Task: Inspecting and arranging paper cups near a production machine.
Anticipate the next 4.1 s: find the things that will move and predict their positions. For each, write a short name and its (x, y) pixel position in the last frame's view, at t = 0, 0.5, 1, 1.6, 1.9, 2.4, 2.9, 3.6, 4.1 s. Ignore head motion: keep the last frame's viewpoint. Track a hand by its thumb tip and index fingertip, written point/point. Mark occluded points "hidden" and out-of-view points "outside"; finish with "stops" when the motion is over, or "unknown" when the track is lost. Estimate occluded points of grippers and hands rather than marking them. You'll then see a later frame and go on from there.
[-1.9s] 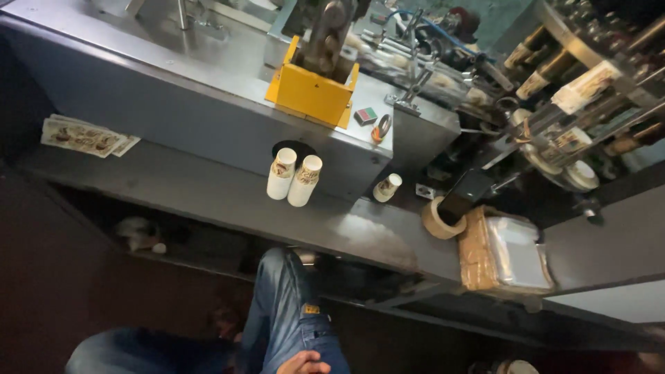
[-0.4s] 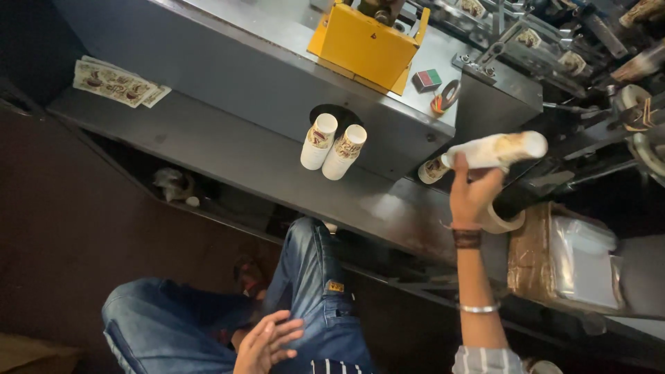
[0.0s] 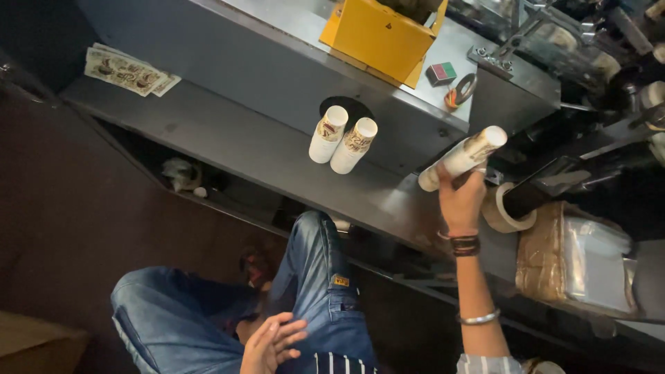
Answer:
tall stack of paper cups: (470, 154) (386, 241) (301, 291) (375, 162) (369, 158) (369, 158) (369, 158) (369, 158) (378, 149)
short stack of paper cups: (430, 179) hidden hidden (264, 318) (268, 314) (289, 311) (272, 319) (255, 328) (277, 319)
few nested paper cups: hidden hidden hidden hidden hidden (320, 280) (364, 228) (389, 141) hidden
left hand: (274, 321)/(289, 316) (276, 309)/(286, 294) (271, 301)/(298, 295) (259, 317)/(277, 304) (257, 319)/(274, 302) (283, 301)/(307, 293) (269, 307)/(291, 302) (257, 316)/(276, 310) (266, 312)/(282, 303)
right hand: (438, 166)/(462, 158) (353, 255)/(371, 233) (293, 309)/(296, 283) (355, 184)/(376, 176) (354, 196)/(381, 176) (328, 275)/(326, 257) (356, 242)/(379, 206) (369, 161)/(400, 132) (390, 139)/(417, 108)

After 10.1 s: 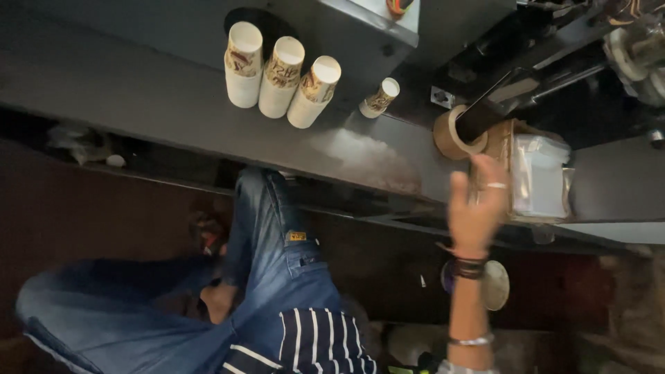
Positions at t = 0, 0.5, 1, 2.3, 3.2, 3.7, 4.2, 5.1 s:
clear plastic sleeve: hidden (539, 168) (530, 180) (226, 258) (230, 276) (261, 269) (247, 289) (240, 288)
right hand: (458, 173)/(475, 157) (526, 184)/(533, 182) (516, 197)/(496, 206) (313, 210)/(309, 215) (302, 216)/(298, 216) (264, 246)/(258, 245) (260, 248)/(255, 248) (245, 254)/(239, 253)

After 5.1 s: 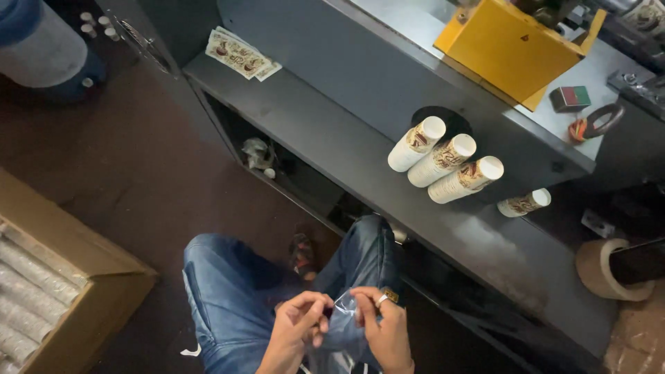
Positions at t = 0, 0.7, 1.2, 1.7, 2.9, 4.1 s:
clear plastic sleeve: (343, 325) (338, 329) (375, 322) (412, 315) (348, 345) hidden
left hand: (320, 305)/(327, 304) (330, 323)/(333, 325) unknown

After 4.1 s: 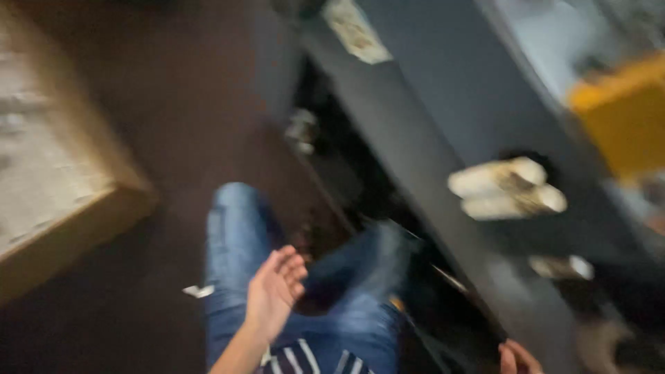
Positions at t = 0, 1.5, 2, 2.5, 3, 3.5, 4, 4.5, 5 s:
clear plastic sleeve: hidden (398, 315) (351, 318) (362, 322) (359, 325) (361, 316) (329, 305) (356, 327) (364, 332)
left hand: (272, 255)/(291, 252) (385, 320)/(396, 322) (359, 301)/(357, 305) (364, 310)/(359, 307) (356, 302)/(354, 305) (365, 304)/(358, 303) (356, 306)/(363, 306) (361, 306)/(356, 312) (376, 322)/(367, 323)
right hand: (510, 343)/(510, 345) (373, 350)/(372, 353) outside/(339, 362) (374, 303)/(373, 291) (375, 299)/(368, 305) (369, 300)/(372, 293) (358, 294)/(351, 285) (377, 313)/(360, 312) (379, 340)/(375, 340)

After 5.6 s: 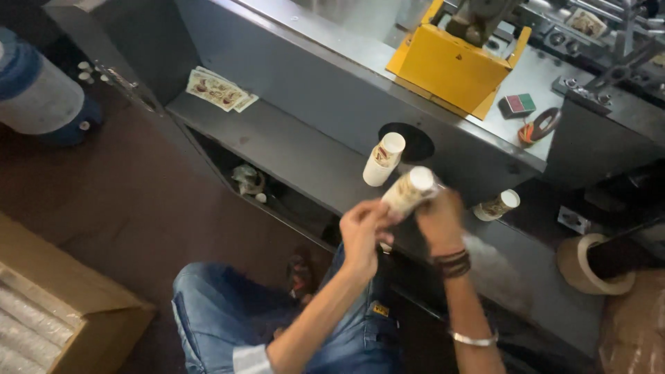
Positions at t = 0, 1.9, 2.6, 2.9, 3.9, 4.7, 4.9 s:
tall stack of paper cups: (383, 159) (383, 159) (411, 183) (439, 199) stops
short stack of paper cups: (497, 206) (497, 206) (490, 225) (491, 225) (502, 230) (504, 229) (510, 230)
right hand: (418, 191)/(416, 182) (511, 238)/(556, 226) (470, 235)/(526, 213) (476, 236)/(519, 211) (486, 234)/(520, 217) (486, 235)/(515, 219) (492, 234)/(523, 222)

